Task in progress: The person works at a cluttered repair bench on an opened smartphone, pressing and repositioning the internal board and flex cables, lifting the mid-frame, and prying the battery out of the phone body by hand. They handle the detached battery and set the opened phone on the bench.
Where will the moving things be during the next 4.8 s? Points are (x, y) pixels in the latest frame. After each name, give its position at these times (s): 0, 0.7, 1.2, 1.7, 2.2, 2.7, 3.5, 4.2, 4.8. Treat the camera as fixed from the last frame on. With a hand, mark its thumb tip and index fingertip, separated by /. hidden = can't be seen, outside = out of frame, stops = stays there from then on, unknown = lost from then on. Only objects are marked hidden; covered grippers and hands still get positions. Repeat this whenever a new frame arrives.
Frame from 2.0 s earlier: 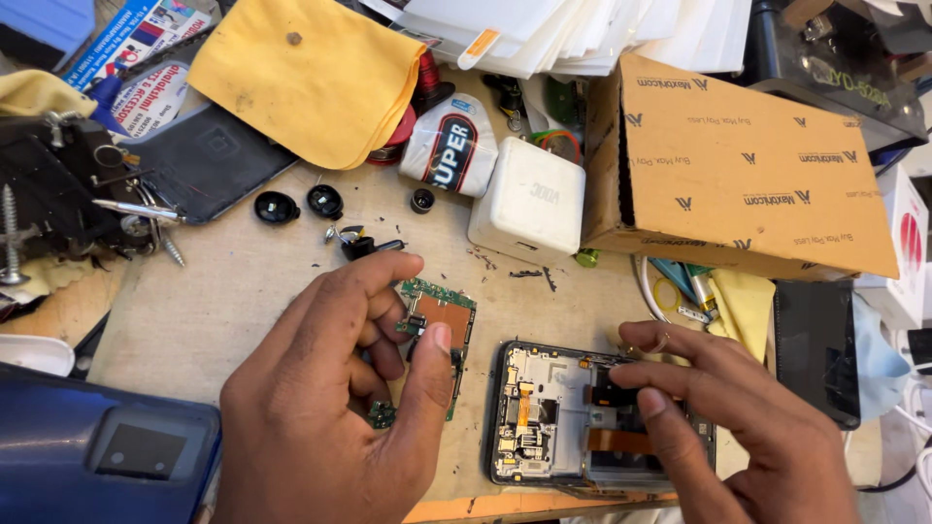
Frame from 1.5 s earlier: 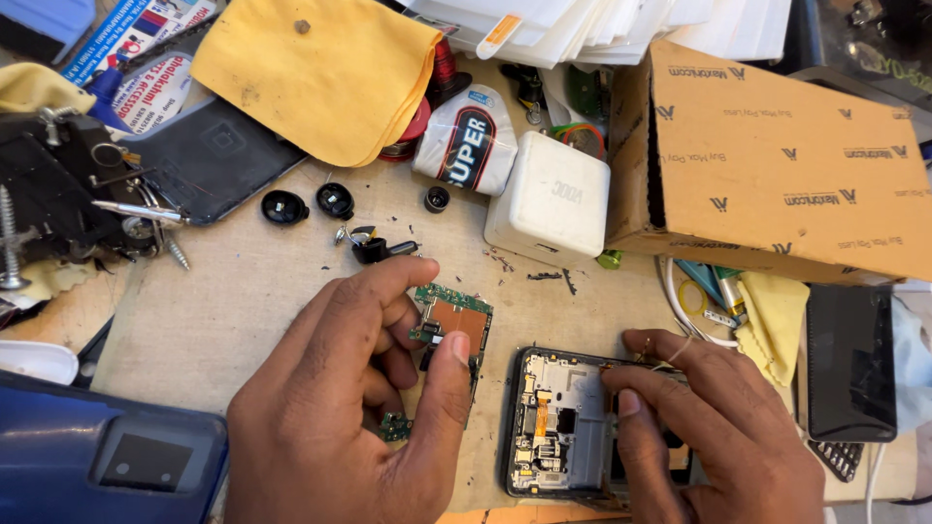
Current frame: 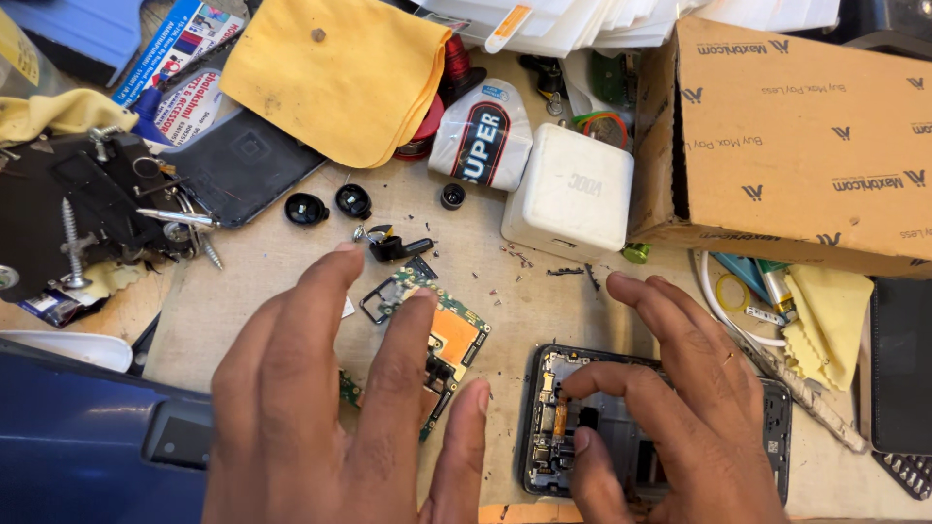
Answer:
green circuit board with copper shields: (433, 349) (414, 343) stops
left hand: (467, 387)/(422, 309) (581, 466)/(562, 414) (561, 494)/(540, 438) (556, 480)/(545, 428) (552, 486)/(544, 425) (539, 479)/(534, 424) (541, 477)/(536, 421) outside/(563, 496) outside/(586, 436)
right hand: (595, 438)/(583, 392) (658, 456)/(635, 415) (656, 509)/(665, 444) (640, 488)/(652, 398) (664, 473)/(693, 410) (644, 482)/(688, 414) (780, 474)/(811, 473) (751, 472)/(774, 467) (746, 466)/(765, 452)

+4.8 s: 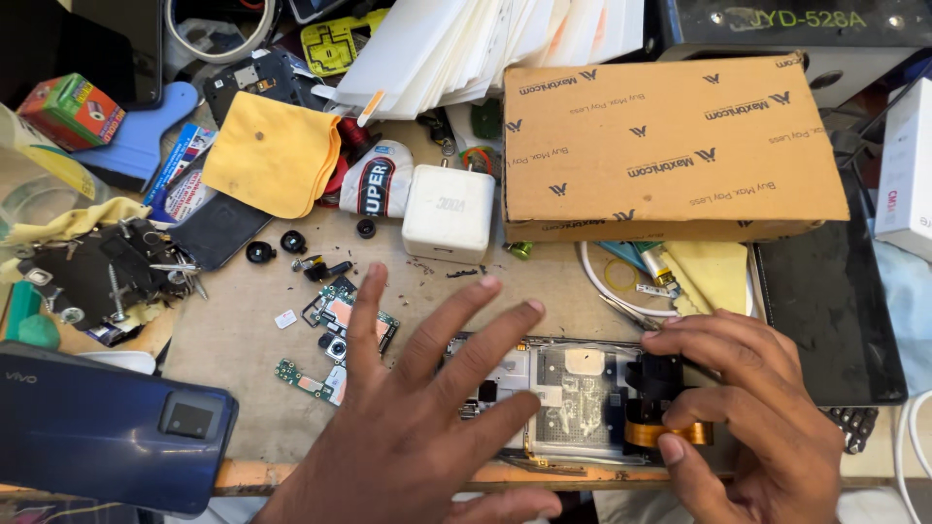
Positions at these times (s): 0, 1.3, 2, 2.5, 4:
green circuit board with copper shields: (338, 344) (365, 335) (494, 393) (487, 387) (491, 382)
opened smartphone body: (561, 396) (558, 358) (564, 383) (554, 385) (574, 382)
left hand: (560, 508)/(510, 413) (329, 375)/(387, 286) (477, 441)/(480, 331) (484, 442)/(490, 323) (483, 453)/(492, 285)
right hand: (655, 429)/(671, 415) (656, 372)/(676, 368) (648, 404)/(658, 402) (643, 415)/(657, 409) (659, 413)/(675, 409)

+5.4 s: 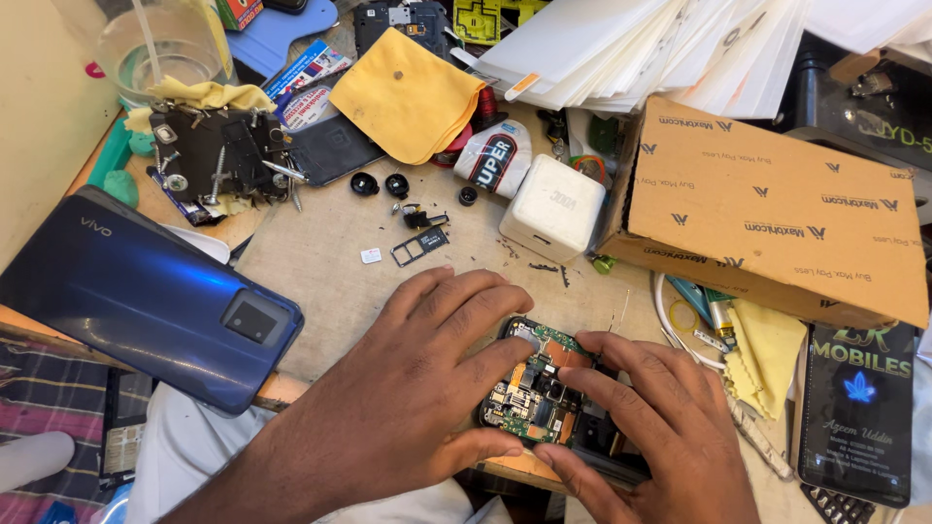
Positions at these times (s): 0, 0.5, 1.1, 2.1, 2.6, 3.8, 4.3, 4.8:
green circuit board with copper shields: (534, 384) (536, 386) (533, 385) (537, 393) (538, 404) (539, 418) (532, 417) (535, 399)
opened smartphone body: (582, 408) (584, 410) (583, 406) (581, 409) (581, 416) (591, 426) (584, 432) (593, 420)
left hand: (515, 460)/(527, 349) (511, 454)/(519, 368) (508, 451)/(514, 366) (510, 458)/(510, 377) (500, 453)/(517, 374) (505, 446)/(528, 351) (511, 463)/(530, 373) (484, 443)/(539, 323)
right hand: (546, 453)/(572, 374) (549, 455)/(566, 362) (545, 463)/(557, 372) (547, 467)/(549, 386) (573, 464)/(556, 390) (582, 466)/(578, 445) (614, 495)/(606, 420) (565, 491)/(569, 469)

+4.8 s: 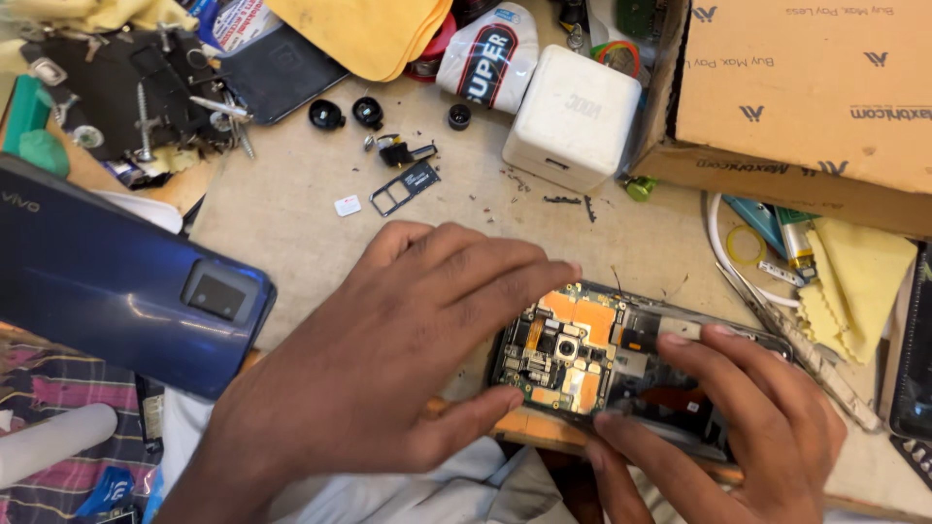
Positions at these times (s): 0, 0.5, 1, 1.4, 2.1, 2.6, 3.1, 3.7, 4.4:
left hand: (505, 402)/(561, 263) (513, 396)/(573, 240) (521, 406)/(574, 231) (522, 404)/(587, 240) (533, 407)/(581, 232) (526, 418)/(573, 231) (507, 408)/(566, 214) (491, 408)/(564, 227) (506, 412)/(559, 233)
right hand: (601, 445)/(605, 424) (596, 431)/(603, 412) (595, 420)/(606, 412) (589, 425)/(598, 409) (579, 411)/(590, 409) (593, 424)/(602, 423) (588, 431)/(598, 409) (567, 405)/(569, 389) (561, 411)/(567, 389)

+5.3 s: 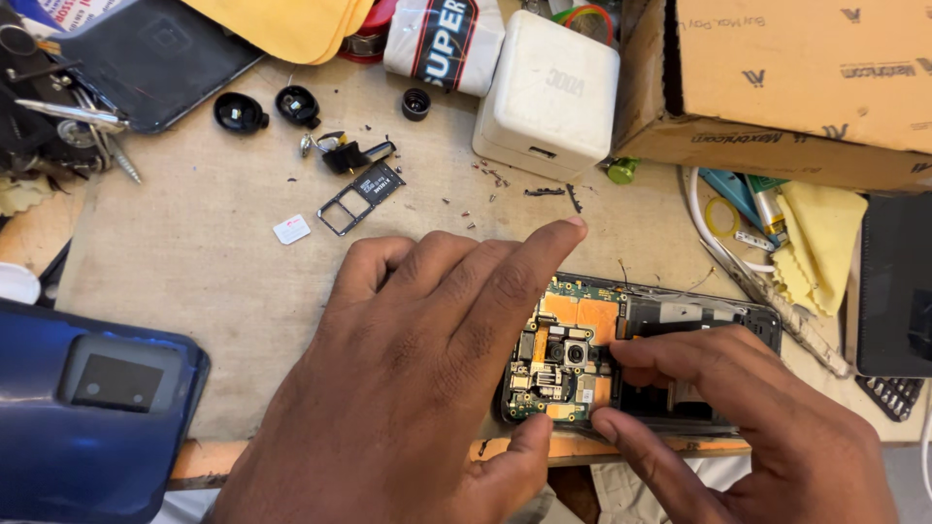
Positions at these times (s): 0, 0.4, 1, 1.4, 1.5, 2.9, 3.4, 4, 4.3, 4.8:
green circuit board with copper shields: (566, 352) (567, 358) (561, 354) (556, 351) (555, 352) (544, 316) (580, 207) (589, 176) (615, 182) (643, 223)
opened smartphone body: (638, 357) (638, 360) (635, 360) (633, 357) (632, 358) (625, 348) (625, 291) (613, 264) (623, 290) (624, 303)
left hand: (536, 440)/(549, 218) (539, 446)/(557, 236) (534, 442)/(554, 237) (519, 443)/(558, 246) (508, 435)/(555, 242) (525, 411)/(582, 190) (607, 288)/(565, 40) (560, 217)/(585, 161) (583, 223)/(590, 150) (621, 258)/(648, 198)
right hand: (611, 421)/(626, 354) (609, 423)/(624, 357) (604, 433)/(627, 333) (596, 426)/(619, 324) (594, 424)/(614, 323) (620, 425)/(679, 331) (599, 363)/(630, 341) (573, 329)/(591, 299) (747, 294)/(766, 214) (689, 193)/(629, 177)

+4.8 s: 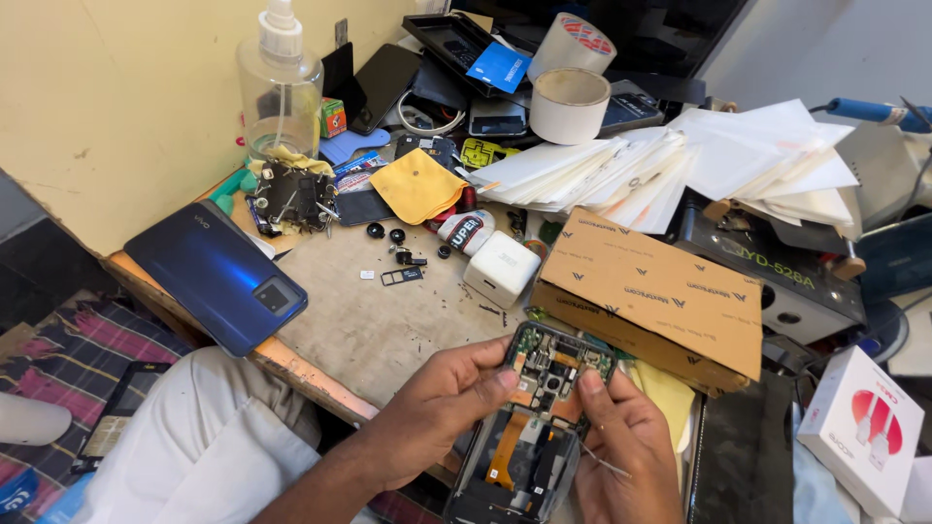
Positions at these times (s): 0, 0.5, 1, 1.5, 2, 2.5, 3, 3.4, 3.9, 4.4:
green circuit board with copper shields: (553, 378) (548, 405) hidden hidden hidden (564, 391) (568, 391) (556, 399) (553, 401) (544, 391)
opened smartphone body: (530, 432) (523, 447) (596, 373) (594, 402) (577, 377) (560, 383) (563, 386) (557, 389) (554, 392) (534, 388)
left hand: (514, 372)/(552, 356) (527, 378)/(556, 379) (574, 401)/(551, 381) (569, 427)/(553, 406) (566, 388)/(556, 399) (526, 406)/(510, 402) (531, 417)/(508, 406) (526, 416)/(503, 408) (527, 415)/(501, 411) (524, 405)/(488, 406)
right hand: (596, 378)/(565, 359) (608, 392)/(597, 348) (603, 389)/(585, 344) (595, 414)/(578, 380) (589, 397)/(576, 364) (576, 397)/(580, 361) (573, 401)/(579, 369) (571, 400)/(571, 368) (584, 392)/(572, 369) (580, 377)/(576, 351)

